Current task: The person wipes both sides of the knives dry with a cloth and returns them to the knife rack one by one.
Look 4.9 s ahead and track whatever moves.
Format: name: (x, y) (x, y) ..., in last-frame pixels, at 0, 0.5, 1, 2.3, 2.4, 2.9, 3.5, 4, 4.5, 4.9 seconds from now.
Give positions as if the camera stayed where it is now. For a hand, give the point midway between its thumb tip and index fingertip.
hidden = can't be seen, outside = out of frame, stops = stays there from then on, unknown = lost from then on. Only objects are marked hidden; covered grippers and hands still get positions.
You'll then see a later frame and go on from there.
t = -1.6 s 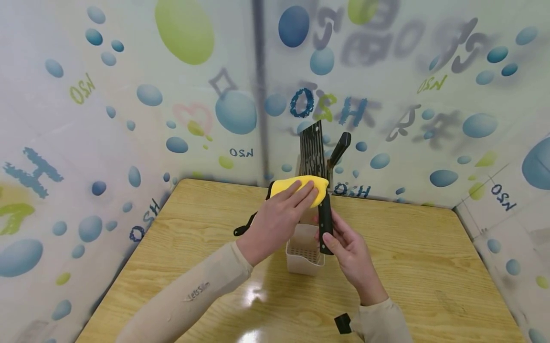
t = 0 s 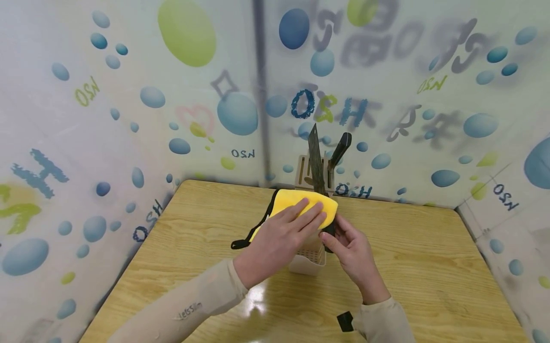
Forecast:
cleaver with striped blade and black handle: (319, 173) (316, 176) (313, 177) (312, 178) (313, 178) (314, 178) (312, 180) (311, 179) (307, 182) (304, 184)
yellow cloth with black trim: (297, 212) (298, 212) (295, 206) (298, 215) (298, 217) (296, 215) (288, 208) (286, 204) (295, 214) (292, 212)
left hand: (309, 220) (310, 223) (306, 213) (311, 227) (311, 229) (309, 225) (300, 214) (298, 209) (310, 227) (305, 221)
right hand: (320, 219) (319, 222) (318, 223) (318, 225) (319, 226) (322, 224) (320, 225) (322, 227) (320, 231) (319, 230)

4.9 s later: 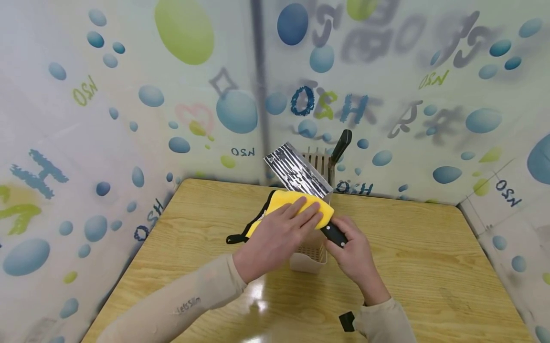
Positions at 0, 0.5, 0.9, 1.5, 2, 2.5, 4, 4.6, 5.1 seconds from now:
cleaver with striped blade and black handle: (304, 182) (298, 183) (294, 180) (297, 188) (298, 192) stops
yellow cloth with black trim: (292, 211) (287, 206) (283, 201) (277, 194) (268, 189) (257, 181) (261, 187) (275, 195) (283, 202)
left hand: (306, 220) (300, 210) (298, 201) (289, 193) (279, 185) (268, 177) (276, 183) (289, 196) (299, 206)

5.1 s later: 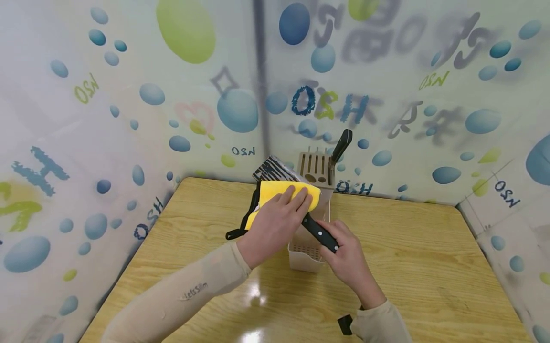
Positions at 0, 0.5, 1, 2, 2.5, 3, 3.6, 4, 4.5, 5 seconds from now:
cleaver with striped blade and black handle: (296, 193) (295, 193) (297, 195) (298, 195) (298, 195) (299, 195) (301, 194) (298, 187) (297, 184) (302, 184)
yellow cloth with black trim: (284, 201) (283, 199) (276, 192) (257, 178) (252, 174) (259, 180) (271, 192) (282, 199) (288, 207) (293, 212)
left hand: (299, 205) (298, 204) (288, 194) (268, 175) (263, 171) (272, 179) (285, 194) (295, 205) (302, 214) (308, 221)

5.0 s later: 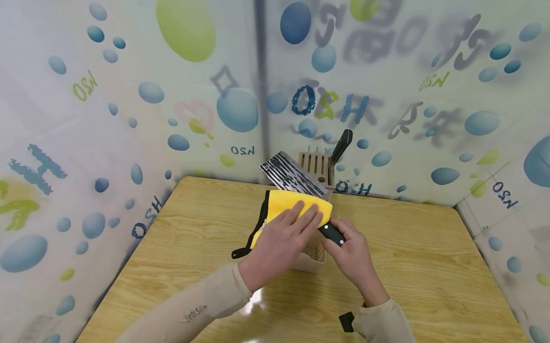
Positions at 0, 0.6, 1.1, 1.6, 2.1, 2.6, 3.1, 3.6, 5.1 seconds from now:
cleaver with striped blade and black handle: (302, 184) (302, 184) (304, 185) (307, 193) (307, 194) (305, 195) (299, 202) (299, 204) (307, 187)
yellow cloth with black trim: (293, 212) (296, 210) (294, 200) (281, 189) (271, 176) (265, 167) (266, 164) (274, 170) (304, 201)
left hand: (308, 222) (307, 221) (302, 211) (289, 196) (277, 179) (272, 167) (273, 165) (281, 175) (312, 214)

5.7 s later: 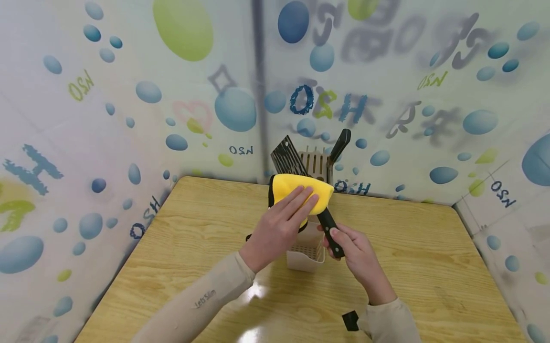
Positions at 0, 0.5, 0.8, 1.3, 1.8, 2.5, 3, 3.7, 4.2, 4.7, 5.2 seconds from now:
cleaver with striped blade and black handle: (304, 187) (304, 188) (304, 189) (304, 188) (306, 188) (304, 191) (304, 195) (301, 198) (304, 196) (309, 193) (312, 192)
yellow cloth with black trim: (298, 197) (288, 189) (285, 188) (294, 196) (301, 204) (292, 198) (281, 190) (266, 178) (259, 177) (252, 183) (248, 201)
left hand: (304, 207) (293, 193) (291, 192) (300, 206) (305, 216) (297, 206) (286, 193) (270, 179) (258, 176) (252, 184) (250, 201)
right hand: (320, 229) (320, 231) (320, 231) (321, 230) (322, 229) (322, 232) (322, 234) (319, 239) (323, 236) (331, 237) (335, 237)

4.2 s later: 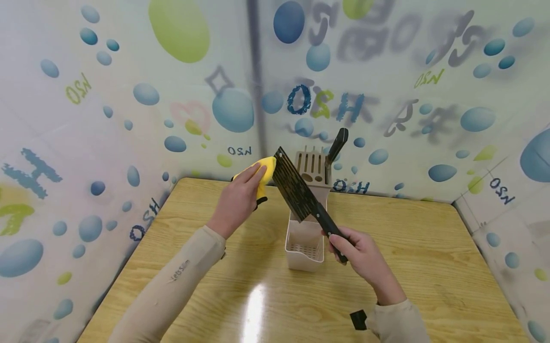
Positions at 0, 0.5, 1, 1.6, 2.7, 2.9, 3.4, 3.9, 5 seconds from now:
cleaver with striped blade and black handle: (302, 196) (307, 193) (310, 192) (313, 192) (320, 187) (321, 186) (324, 181) (329, 177) (321, 157)
yellow cloth with black trim: (257, 177) (250, 183) (246, 201) (243, 218) (240, 229) stops
left hand: (256, 176) (250, 185) (248, 201) (251, 218) (273, 213) (280, 212) (288, 214) stops
right hand: (321, 235) (329, 237) (333, 236) (339, 234) (346, 222) (347, 220) (351, 210) (355, 200) (342, 157)

